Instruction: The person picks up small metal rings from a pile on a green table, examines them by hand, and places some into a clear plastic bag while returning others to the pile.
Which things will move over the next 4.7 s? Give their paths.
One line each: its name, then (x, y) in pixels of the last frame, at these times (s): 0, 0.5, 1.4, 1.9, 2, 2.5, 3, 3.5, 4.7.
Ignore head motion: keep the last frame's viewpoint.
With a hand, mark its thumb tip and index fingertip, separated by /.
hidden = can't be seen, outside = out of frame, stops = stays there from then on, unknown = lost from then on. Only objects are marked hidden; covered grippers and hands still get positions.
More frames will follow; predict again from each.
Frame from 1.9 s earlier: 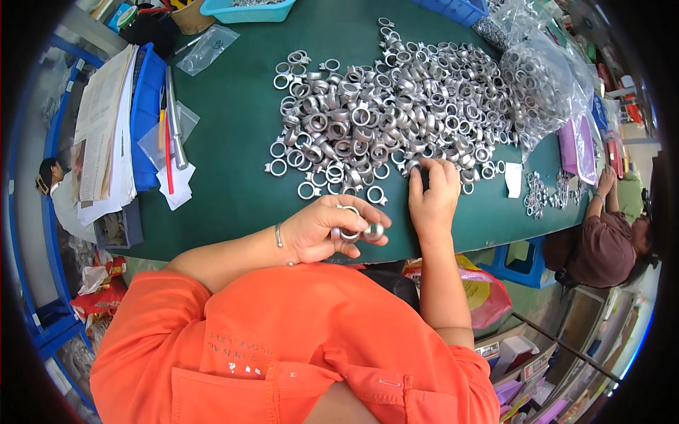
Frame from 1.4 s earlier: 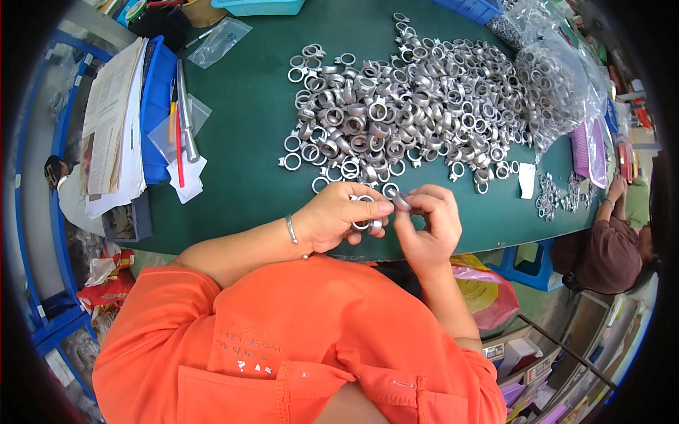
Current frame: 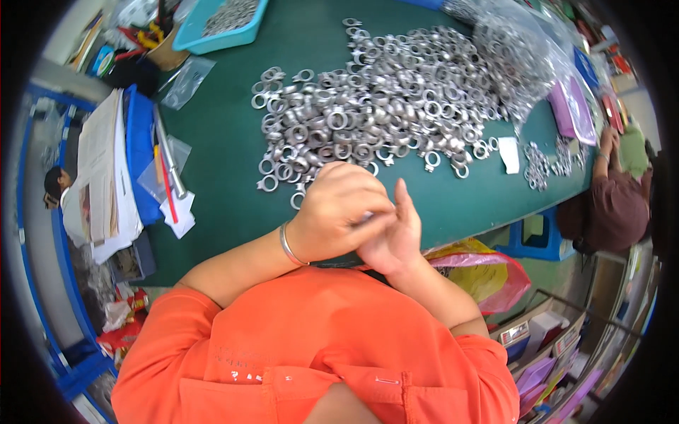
handful of metal rings: (363, 219) (478, 287) hidden hidden hidden hidden hidden hidden hidden
silver metal ring: hidden hidden (387, 203) (379, 212) (376, 204) (336, 219) (339, 214) (330, 218) hidden
silver metal ring: (369, 169) (369, 169) (369, 169) (369, 169) (369, 169) (370, 195) (366, 207) (367, 208) hidden
left hand: (380, 217)/(384, 205) (360, 188)/(361, 186) (372, 216)/(378, 207) (367, 222)/(368, 219) (361, 213)/(361, 207) (338, 200)/(348, 214) (359, 222)/(359, 218) (354, 224)/(352, 215) (348, 220)/(349, 215)
right hand: (397, 180)/(356, 176) (491, 281)/(484, 275) (388, 216)/(394, 210) (382, 208)/(372, 194) (385, 207)/(381, 186) (382, 203)/(379, 193) (374, 213)/(374, 201) (363, 221)/(371, 198) (371, 196)/(361, 193)

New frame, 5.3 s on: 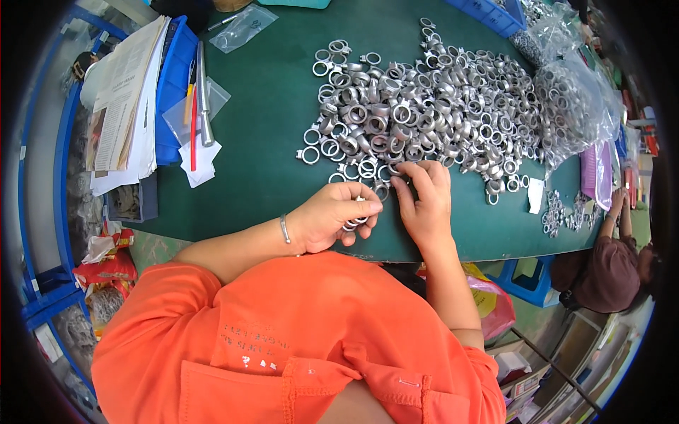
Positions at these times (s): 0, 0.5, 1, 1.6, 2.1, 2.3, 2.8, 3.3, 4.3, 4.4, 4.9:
handful of metal rings: (355, 215) (358, 203) (357, 202) (355, 208) (356, 214) (353, 200) (340, 219) (349, 206) (354, 222) (356, 220) (355, 209)
silver metal ring: (396, 169) (393, 200) (397, 205) hidden hidden hidden hidden hidden hidden hidden hidden
silver metal ring: hidden hidden hidden (396, 196) (394, 210) (400, 209) hidden hidden hidden hidden hidden
silver metal ring: (385, 173) (385, 173) (385, 173) (385, 173) (385, 173) (385, 173) (385, 173) (385, 173) (392, 195) (388, 204) (391, 208)
left hand: (377, 205)/(376, 209) (385, 214)/(383, 213) (380, 208)/(386, 194) (380, 207)/(380, 208) (380, 223)/(383, 218) (377, 209)/(380, 196) (363, 215)/(364, 215) (376, 215)/(376, 208) (369, 206)/(371, 211) (374, 205)/(374, 211) (376, 219)/(379, 212)
right hand: (402, 178)/(405, 171) (390, 214)/(399, 210) (397, 219)/(406, 199) (396, 210)/(400, 206) (398, 214)/(396, 197) (395, 219)/(405, 200) (383, 205)/(387, 197) (389, 208)/(394, 197) (388, 211)/(395, 202) (385, 218)/(392, 210) (389, 220)/(411, 202)

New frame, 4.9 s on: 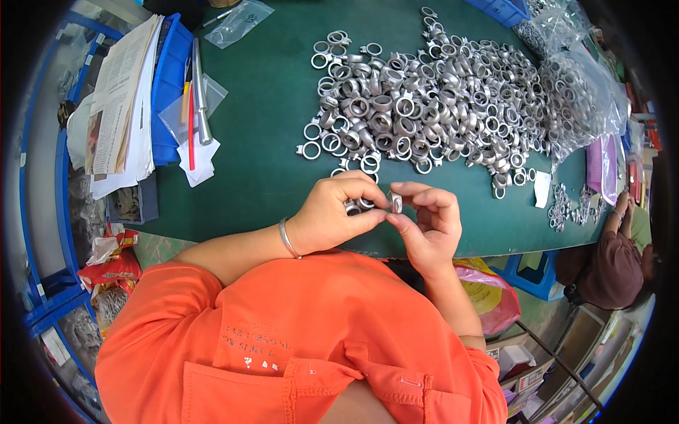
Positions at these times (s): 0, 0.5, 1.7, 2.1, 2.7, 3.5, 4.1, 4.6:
handful of metal rings: (358, 205) (345, 176) (332, 184) (375, 165) (475, 301) hidden hidden hidden
silver metal ring: (396, 204) (396, 201) (625, 89) hidden hidden hidden hidden hidden
silver metal ring: hidden hidden hidden hidden hidden (413, 163) (399, 192) (388, 194)
left hand: (380, 215)/(383, 208) (375, 180)/(374, 173) (359, 191)/(358, 187) (404, 169)/(406, 162) (364, 149)/(363, 146) (369, 193)/(374, 187) (387, 203)/(389, 200) (376, 186)/(391, 191)
right hand: (393, 216)/(416, 197) (403, 212)/(408, 191) (624, 91)/(626, 89) (471, 129)/(446, 122) (487, 293)/(482, 290) (411, 174)/(423, 169) (422, 189)/(404, 185) (391, 221)/(388, 219)

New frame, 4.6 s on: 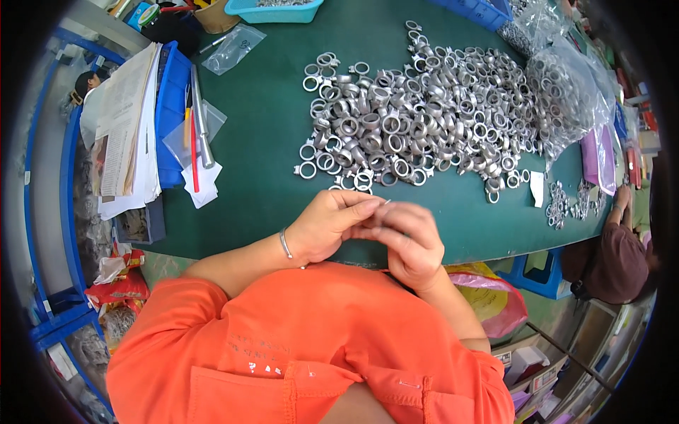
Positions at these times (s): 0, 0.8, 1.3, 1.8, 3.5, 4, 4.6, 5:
silver metal ring: (382, 207) (353, 210) hidden hidden hidden hidden hidden hidden
silver metal ring: hidden (393, 201) (401, 208) (366, 211) hidden hidden hidden hidden
silver metal ring: hidden hidden hidden hidden (393, 215) (612, 109) hidden hidden
silver metal ring: hidden hidden hidden hidden (419, 177) (419, 177) (417, 179) (391, 208)
left hand: (370, 200)/(386, 204) (383, 214)/(383, 208) (381, 218)/(383, 212) (365, 209)/(375, 203) (388, 227)/(384, 220) (374, 217)/(368, 218) (375, 217)/(372, 217) (384, 218)/(382, 215)
right hand: (386, 232)/(382, 230) (398, 212)/(395, 209) (396, 222)/(414, 218) (412, 185)/(414, 178) (389, 230)/(409, 214) (597, 104)/(613, 104) (425, 190)/(423, 184) (394, 222)/(396, 217)

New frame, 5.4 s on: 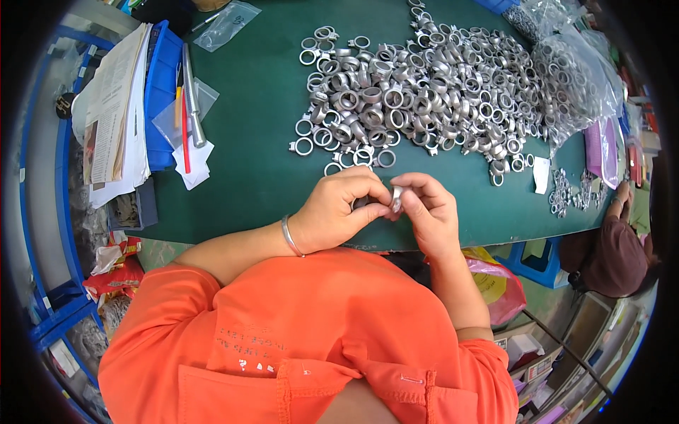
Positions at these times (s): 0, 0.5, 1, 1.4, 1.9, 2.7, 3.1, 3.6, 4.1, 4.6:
handful of metal rings: (361, 202) (354, 212) (350, 187) (353, 191) (357, 193) (352, 193) (342, 220) (338, 189) (348, 199) (342, 214)
silver metal ring: (397, 198) (373, 203) hidden hidden hidden hidden hidden hidden hidden hidden
silver metal ring: (386, 158) (386, 158) (390, 173) (390, 186) (399, 188) (392, 190) (360, 208) hidden hidden hidden
silver metal ring: hidden hidden hidden hidden hidden hidden hidden (374, 179) (386, 192) (369, 204)
left hand: (384, 206)/(384, 199) (369, 178)/(384, 192) (375, 188)/(374, 188) (380, 195)/(379, 192) (384, 194)/(384, 199) (377, 197)/(379, 185) (355, 181)/(373, 192) (360, 186)/(360, 185) (372, 206)/(373, 197) (350, 179)/(376, 193)
right hand: (404, 197)/(399, 181) (395, 218)/(383, 218) (393, 183)/(393, 182) (405, 184)/(389, 195) (397, 205)/(411, 180) (405, 197)/(401, 184) (370, 223)/(371, 213) (378, 193)/(379, 187) (400, 182)/(391, 173) (392, 205)/(388, 205)

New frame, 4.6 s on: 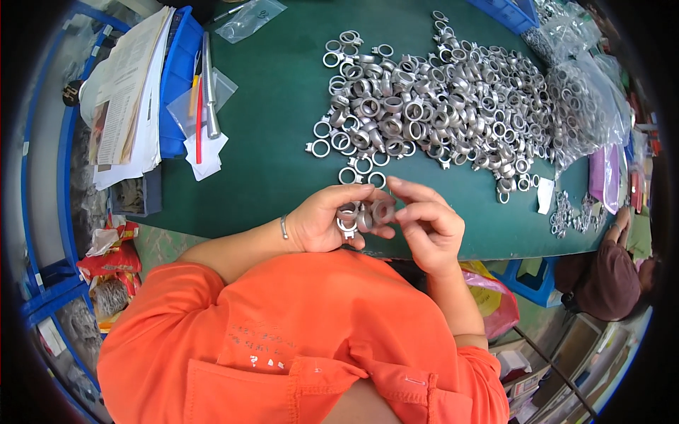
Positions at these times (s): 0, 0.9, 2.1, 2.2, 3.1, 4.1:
handful of metal rings: (353, 218) (354, 196) (362, 214) (363, 215) (364, 201) (478, 266)
silver metal ring: (377, 180) (398, 202) hidden hidden hidden hidden
silver metal ring: hidden hidden hidden (412, 120) (401, 199) hidden
left hand: (364, 185)/(388, 200) (381, 202)/(377, 194) (378, 183)/(382, 193) (380, 186)/(381, 193) (389, 212)/(391, 204) (422, 213)/(427, 207)
right hand: (404, 213)/(400, 213) (396, 209)/(401, 199) (410, 120)/(422, 111) (405, 126)/(415, 119) (414, 189)/(398, 180) (498, 258)/(493, 242)

